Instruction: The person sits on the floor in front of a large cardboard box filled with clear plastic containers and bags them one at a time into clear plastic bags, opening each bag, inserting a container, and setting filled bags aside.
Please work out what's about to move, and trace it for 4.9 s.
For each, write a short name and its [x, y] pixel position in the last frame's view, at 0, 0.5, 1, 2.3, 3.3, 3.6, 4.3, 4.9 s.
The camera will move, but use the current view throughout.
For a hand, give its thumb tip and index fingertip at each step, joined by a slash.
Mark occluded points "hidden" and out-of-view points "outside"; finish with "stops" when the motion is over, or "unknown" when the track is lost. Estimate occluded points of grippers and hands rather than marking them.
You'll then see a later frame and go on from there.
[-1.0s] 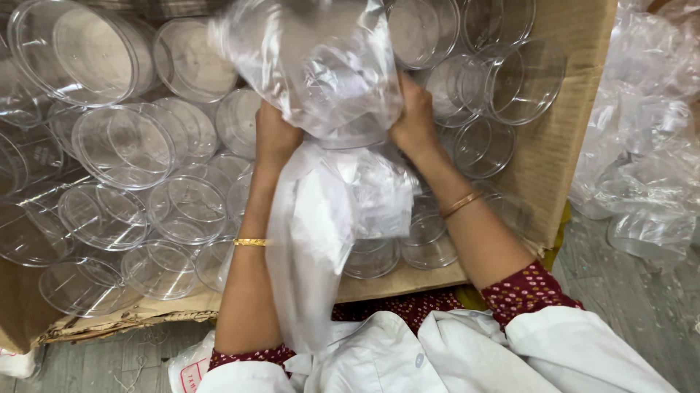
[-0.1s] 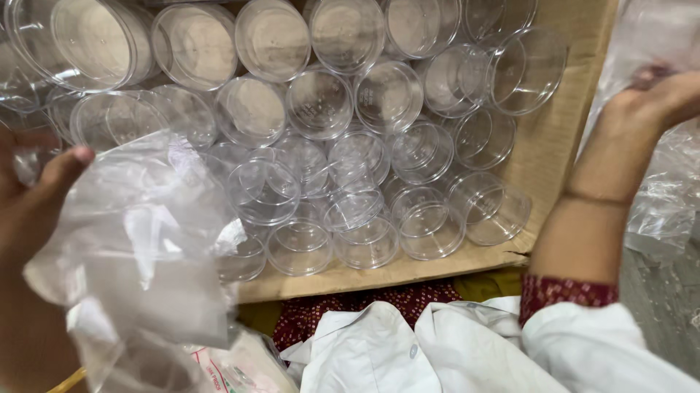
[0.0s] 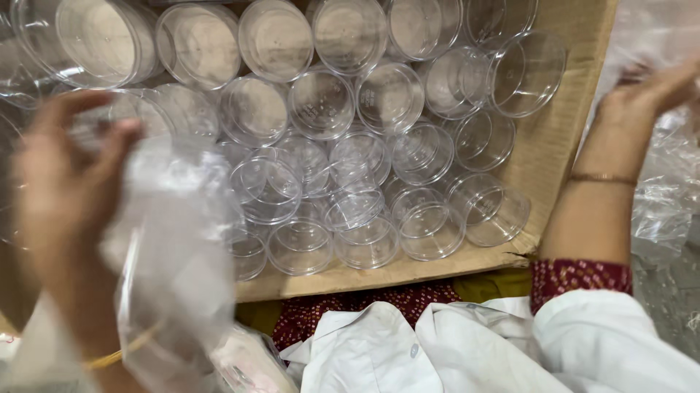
bunch of clear plastic bags: [170, 246] [199, 237] [213, 243] [211, 222] [210, 232] [214, 235] [252, 205] [236, 191]
single clear plastic bag: hidden hidden [307, 208] [288, 94] [286, 131] [291, 141] [372, 113] [327, 99]
clear round plastic container: [320, 104] [320, 104] [320, 104] [320, 104] [332, 98] [338, 96] [388, 73] [354, 24]
left hand: [140, 132]/[118, 110] [247, 91]/[267, 87] [296, 109]/[308, 103] [289, 114]/[287, 106] [295, 116]/[291, 101] [300, 124]/[296, 107] [327, 74]/[330, 68] [339, 65]/[328, 68]
right hand: [671, 12]/[665, 11] [600, 11]/[592, 14] [330, 145]/[326, 133] [358, 99]/[360, 90] [373, 123]/[362, 77] [384, 130]/[363, 76] [445, 44]/[421, 29] [403, 25]/outside

